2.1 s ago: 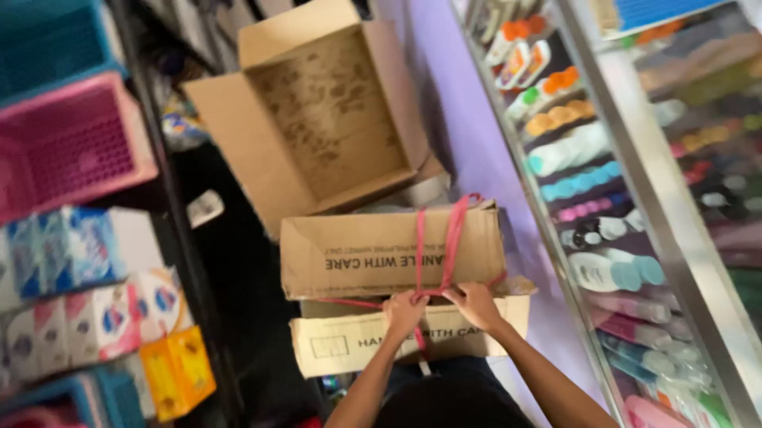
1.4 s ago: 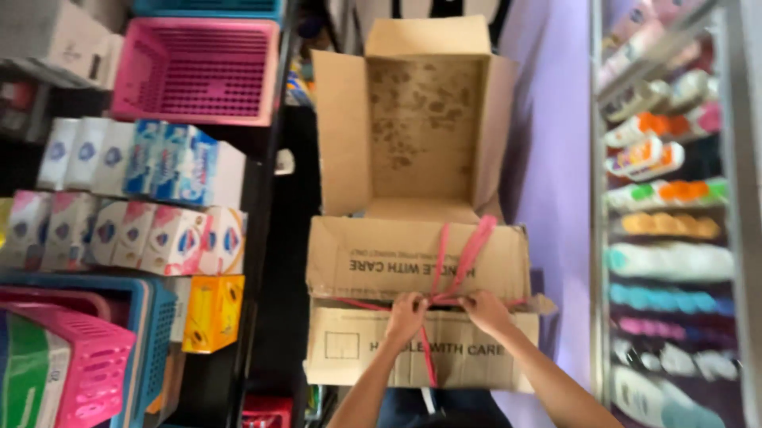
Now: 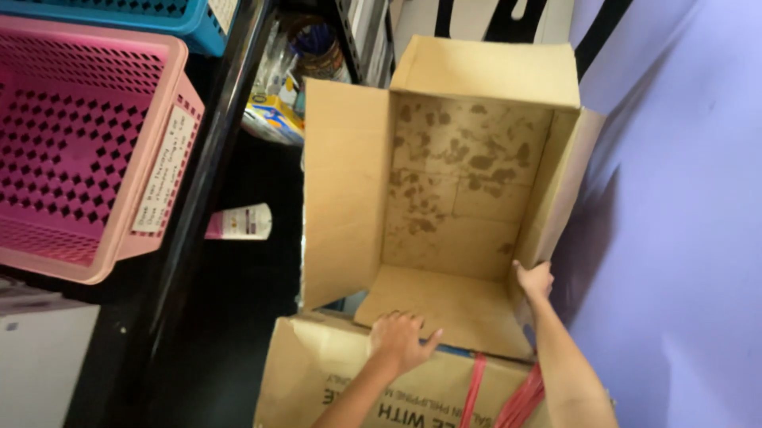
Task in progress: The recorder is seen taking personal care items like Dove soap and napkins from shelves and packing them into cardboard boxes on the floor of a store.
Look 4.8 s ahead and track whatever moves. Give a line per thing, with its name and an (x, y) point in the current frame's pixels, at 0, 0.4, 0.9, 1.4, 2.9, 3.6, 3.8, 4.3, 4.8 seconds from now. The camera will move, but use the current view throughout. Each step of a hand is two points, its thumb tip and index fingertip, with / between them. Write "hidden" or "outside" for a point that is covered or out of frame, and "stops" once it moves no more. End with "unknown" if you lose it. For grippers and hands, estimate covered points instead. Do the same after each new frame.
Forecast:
large stained cardboard box: (452, 196) (452, 193) (562, 184) (557, 367) outside outside outside (399, 405) (399, 405)
Bread Stix cardboard box: hidden hidden hidden hidden hidden (457, 277) (457, 277) (457, 277) (476, 254)
left hand: (440, 333)/(418, 327) (436, 329)/(416, 313) (438, 358)/(426, 298) outside outside outside/(415, 384) (439, 421)/(435, 385) (510, 323)/(498, 318) (475, 317)/(478, 292)
right hand: (515, 262)/(542, 264) (534, 250)/(540, 253) (650, 237)/(664, 240) outside outside outside outside/(481, 396) (516, 267)/(517, 246) (522, 311)/(513, 273)

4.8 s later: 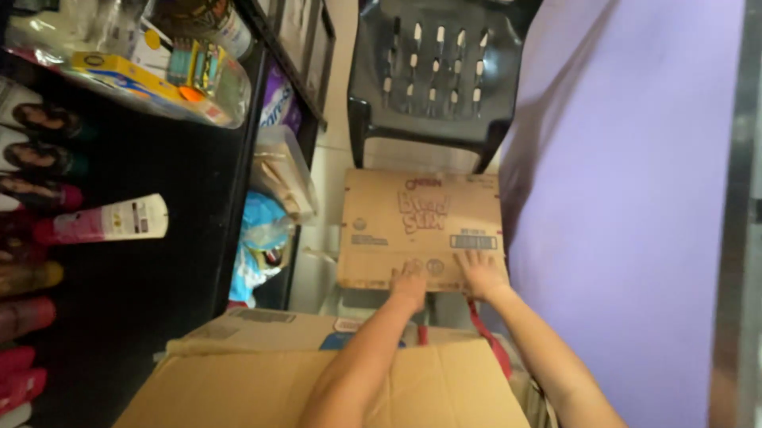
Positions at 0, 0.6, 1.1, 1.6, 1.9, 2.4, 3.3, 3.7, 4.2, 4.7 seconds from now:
large stained cardboard box: (333, 398) (333, 398) (333, 398) (333, 398) (333, 398) outside outside outside outside outside
Bread Stix cardboard box: (421, 232) (432, 240) (506, 238) (529, 73) outside outside stops
left hand: (416, 299)/(422, 272) (417, 278)/(427, 266) (440, 271)/(444, 268) (452, 95)/outside (371, 210)/(370, 147) outside outside outside outside outside
right hand: (464, 292)/(457, 252) (463, 283)/(464, 281) (570, 294)/(559, 275) outside (541, 52)/outside outside outside outside outside/(644, 405) outside

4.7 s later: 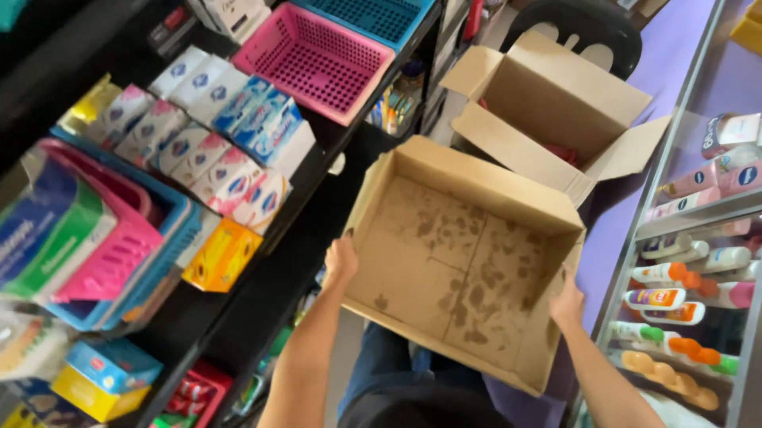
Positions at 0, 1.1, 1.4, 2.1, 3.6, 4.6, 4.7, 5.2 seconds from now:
large stained cardboard box: (458, 262) (443, 257) stops
left hand: (351, 244)/(350, 226) (379, 246)/(375, 224) (351, 249)/(351, 245) (353, 319)/(339, 339) outside (294, 412)/outside (284, 424)/outside outside
right hand: (552, 292)/(567, 261) (469, 259)/(474, 239) (455, 259)/(459, 242) (456, 248)/(460, 268) outside (356, 355)/(386, 367) (354, 356)/(382, 369) outside/(301, 386)

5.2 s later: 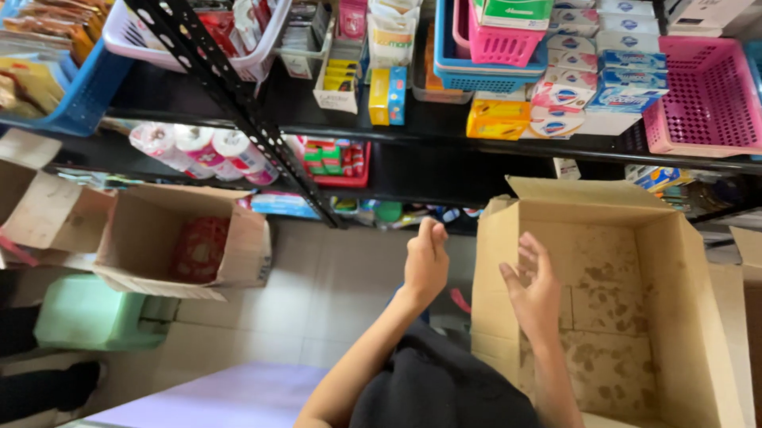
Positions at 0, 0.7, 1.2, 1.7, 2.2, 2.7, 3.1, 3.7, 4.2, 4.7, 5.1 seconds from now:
left hand: (439, 225)/(440, 232) (415, 236)/(424, 210) (420, 253)/(433, 217) (434, 244)/(452, 216) (443, 247)/(458, 219) (477, 254)/(481, 228) (492, 258)/(478, 265) (559, 278)/(549, 275) (603, 300)/(622, 288) (622, 258)/(632, 246) (625, 257)/(631, 246)
right hand: (503, 264)/(528, 234) (493, 262)/(495, 254) (506, 269)/(509, 255) (527, 270)/(532, 256) (531, 275)/(533, 263) (531, 276)/(534, 265) (560, 275)/(548, 282) (584, 281)/(579, 292) (604, 317)/(629, 304) (643, 316)/(661, 314) (653, 319)/(669, 313)

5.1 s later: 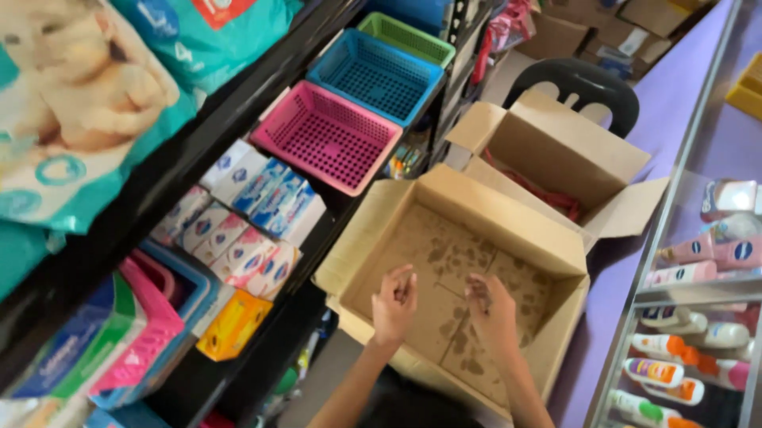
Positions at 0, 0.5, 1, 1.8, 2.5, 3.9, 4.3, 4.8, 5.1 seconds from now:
white Dove soap box: hidden hidden hidden hidden (319, 18) (318, 12) (323, 15) (342, 8) (382, 25)
blue plastic basket: (375, 76) (375, 76) (375, 76) (375, 76) (375, 76) (369, 74) (366, 80) (371, 78) (390, 90)
left hand: (414, 276)/(407, 266) (422, 274)/(417, 268) (377, 192)/(360, 159) (375, 95)/(365, 67) (322, 35)/(317, 10) (319, 18)/(318, 10) (322, 18)/(322, 8) (343, 18)/(331, 3) (391, 18)/(370, 18)
right hand: (474, 292)/(474, 277) (457, 268)/(453, 253) (430, 217)/(426, 201) (406, 123)/(404, 110) (380, 95)/(372, 85) (381, 101)/(385, 106) (380, 109)/(384, 111) (385, 106)/(391, 109) (433, 104)/(434, 97)

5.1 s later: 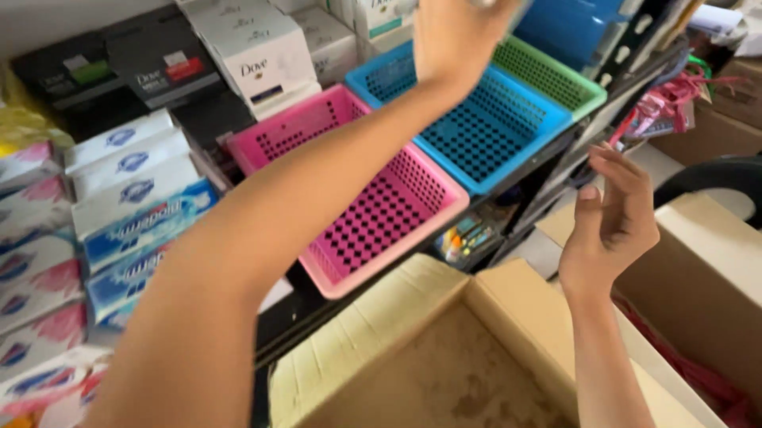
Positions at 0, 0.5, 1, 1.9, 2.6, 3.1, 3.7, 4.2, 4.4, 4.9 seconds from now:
white Dove soap box: (500, 10) (612, 303) (507, 368) (479, 314) hidden hidden hidden hidden hidden hidden
white Dove soap box: (387, 12) (387, 12) (387, 12) (387, 12) (387, 12) outside outside outside outside (478, 46)
blue plastic basket: (476, 119) (476, 119) (476, 119) (476, 119) (476, 119) (468, 93) (469, 72) (467, 98) (471, 105) (485, 116)
left hand: outside (606, 325)/(623, 261) (492, 350)/(497, 345) (482, 333)/(466, 315) (494, 4)/outside (387, 3)/outside outside outside outside (460, 33)/(477, 1)
right hand: (582, 186)/(588, 171) (633, 344)/(716, 295) (505, 383)/(518, 358) (490, 350)/(487, 324) (546, 83)/(550, 56) (452, 89)/(478, 18) (432, 100)/(464, 23) (458, 141)/(433, 110) (449, 144)/(441, 121) (460, 70)/(495, 38)

